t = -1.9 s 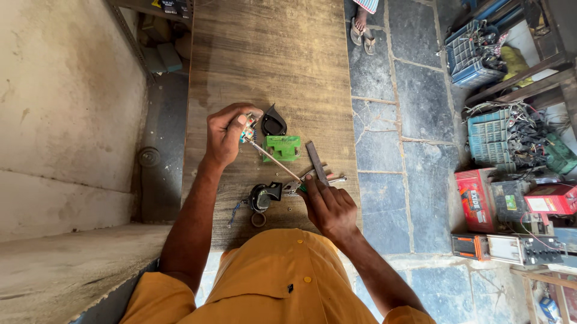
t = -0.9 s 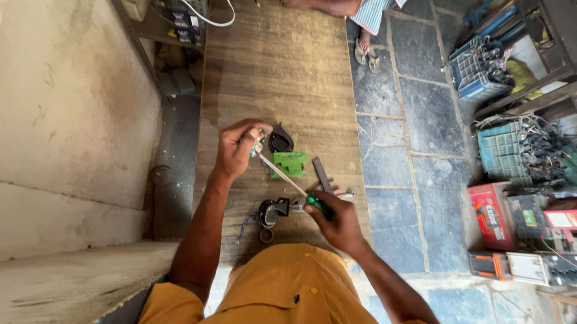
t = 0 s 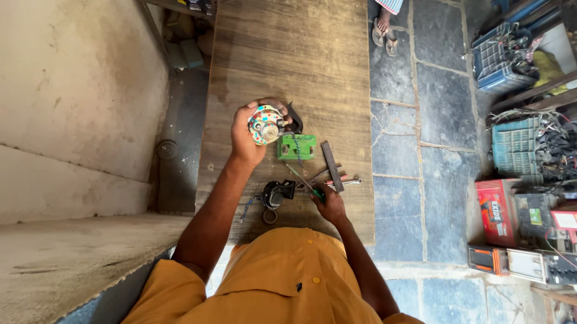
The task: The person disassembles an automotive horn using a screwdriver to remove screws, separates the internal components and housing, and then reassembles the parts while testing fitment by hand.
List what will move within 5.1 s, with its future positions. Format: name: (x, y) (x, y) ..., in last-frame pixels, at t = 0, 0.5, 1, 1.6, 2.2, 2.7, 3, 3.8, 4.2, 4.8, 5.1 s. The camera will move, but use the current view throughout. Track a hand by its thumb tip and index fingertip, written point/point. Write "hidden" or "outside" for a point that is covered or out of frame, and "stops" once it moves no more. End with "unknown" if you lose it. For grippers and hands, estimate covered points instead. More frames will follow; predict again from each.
round horn diaphragm unit with multicoloured back and wire: (265, 125) (276, 135) (283, 154) (279, 154) (282, 149) (283, 148) (283, 147) (282, 148) (275, 152) stops
left hand: (252, 103)/(276, 107) (265, 114)/(286, 117) (280, 137)/(286, 141) (274, 138)/(281, 139) (276, 136)/(282, 138) (276, 137)/(283, 139) (278, 137)/(284, 139) (277, 136)/(284, 140) (268, 136)/(281, 138) (264, 132)/(275, 134) (270, 133)/(281, 136)
right hand: (310, 195)/(315, 184) (300, 187)/(309, 161) (322, 160)/(323, 156) (319, 153)/(322, 151) stops

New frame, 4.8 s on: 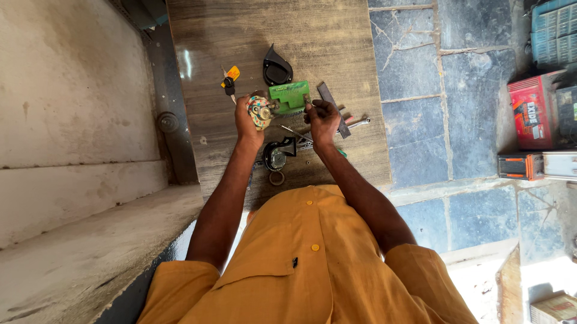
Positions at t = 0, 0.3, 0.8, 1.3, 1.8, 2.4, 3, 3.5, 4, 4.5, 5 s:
round horn diaphragm unit with multicoloured back and wire: (259, 112) (264, 110) (266, 111) (267, 113) (263, 114) (292, 142) (294, 154) (299, 172) (325, 138) (301, 145) (307, 157)
left hand: (246, 96)/(258, 95) (253, 95)/(266, 95) (254, 96)/(268, 97) (255, 98)/(269, 99) (242, 96)/(264, 90) (275, 113)/(312, 100) (279, 131)/(310, 110) (287, 158)/(323, 109) (304, 179)/(323, 102) (277, 172)/(314, 105) (275, 157)/(324, 114)
right hand: (308, 105)/(313, 103) (308, 106)/(314, 103) (308, 103)/(311, 102) (308, 107)/(312, 105) (305, 121)/(323, 94) (291, 169)/(308, 125) (309, 183)/(334, 128) (313, 174)/(318, 160) (319, 164)/(329, 160) (290, 177)/(301, 163) (289, 190)/(332, 122)

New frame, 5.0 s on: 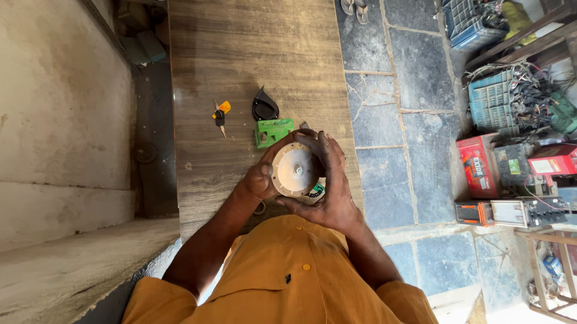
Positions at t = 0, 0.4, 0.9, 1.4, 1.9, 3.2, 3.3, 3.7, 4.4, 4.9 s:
round horn diaphragm unit with multicoloured back and wire: (297, 169) (296, 168) (302, 166) (309, 160) (236, 140) (240, 132) (243, 132) (263, 145) (293, 143) (164, 143)
left hand: (268, 168)/(311, 135) (263, 163)/(309, 136) (265, 160)/(307, 137) (270, 153)/(305, 134) (242, 154)/(225, 135) (221, 133)/(242, 127) (236, 134)/(238, 124) (259, 151)/(247, 138) (292, 153)/(281, 132) (307, 151)/(292, 128)
right hand: (279, 200)/(323, 134) (280, 199)/(329, 141) (281, 196)/(327, 145) (286, 187)/(332, 139) (309, 164)/(332, 138) (305, 188)/(313, 178) (305, 187)/(312, 178) (311, 190)/(321, 171) (341, 195)/(345, 181) (395, 200)/(397, 200)

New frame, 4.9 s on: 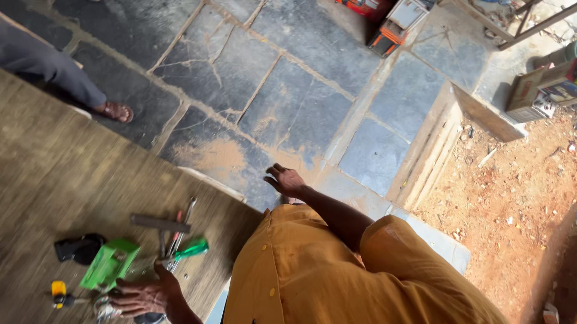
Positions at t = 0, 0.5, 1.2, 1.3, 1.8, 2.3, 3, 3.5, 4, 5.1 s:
pliers with a red handle: (169, 238) (169, 238) (169, 238) (169, 238) (169, 238) outside outside (284, 207) (378, 187) outside
left hand: (155, 260)/(111, 283) (141, 253)/(102, 268) (144, 315)/outside outside outside outside outside (282, 216)/(275, 202) (255, 212)/(242, 218) outside
right hand: (265, 180)/(268, 171) (273, 196)/(279, 182) (234, 237)/(232, 222) (233, 230)/(232, 216) (233, 241)/(230, 228) (238, 236)/(239, 221) (238, 223)/(237, 206) (281, 216)/(274, 195) (362, 196)/(369, 194) outside

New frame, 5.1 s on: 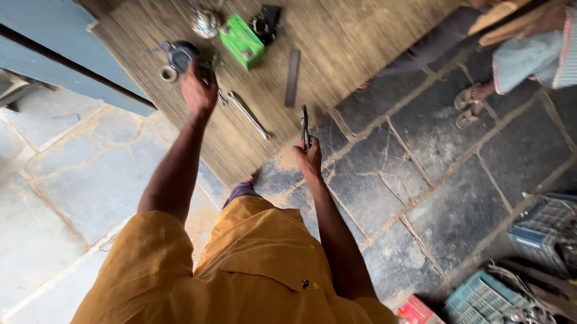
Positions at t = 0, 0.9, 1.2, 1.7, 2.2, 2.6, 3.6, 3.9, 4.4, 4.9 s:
round horn diaphragm unit with multicoloured back and wire: (206, 23) outside outside (402, 230) outside outside outside outside outside outside
pliers with a red handle: (306, 131) (269, 19) (269, 19) (269, 19) hidden hidden hidden hidden hidden hidden
left hand: (212, 66)/(201, 55) (197, 13)/outside outside (383, 211)/(427, 223) outside outside outside outside outside outside
right hand: (294, 146)/(304, 137) (319, 151)/(339, 145) (323, 134)/(339, 127) (394, 298)/(429, 256) outside outside outside outside outside outside

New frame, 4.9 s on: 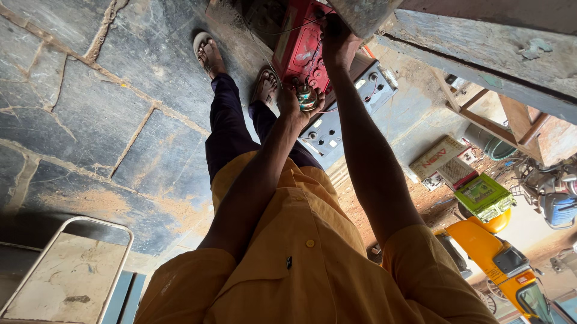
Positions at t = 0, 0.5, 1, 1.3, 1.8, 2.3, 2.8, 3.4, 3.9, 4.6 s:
round horn diaphragm unit with multicoloured back and wire: (307, 97) (309, 95) (307, 91) (306, 93) (306, 90) (281, 81) (256, 175) outside outside outside
left hand: (292, 80)/(310, 84) (293, 78)/(310, 81) (291, 76)/(309, 78) (292, 78)/(304, 79) (292, 76)/(306, 77) (267, 63)/(280, 65) (259, 169)/(236, 139) outside outside outside
right hand: (328, 19)/(326, 21) (332, 14)/(329, 18) (328, 11)/(326, 10) (330, 12)/(327, 17) (331, 11)/(325, 15) (318, 11)/(319, 8) (254, 157)/(242, 141) outside outside outside

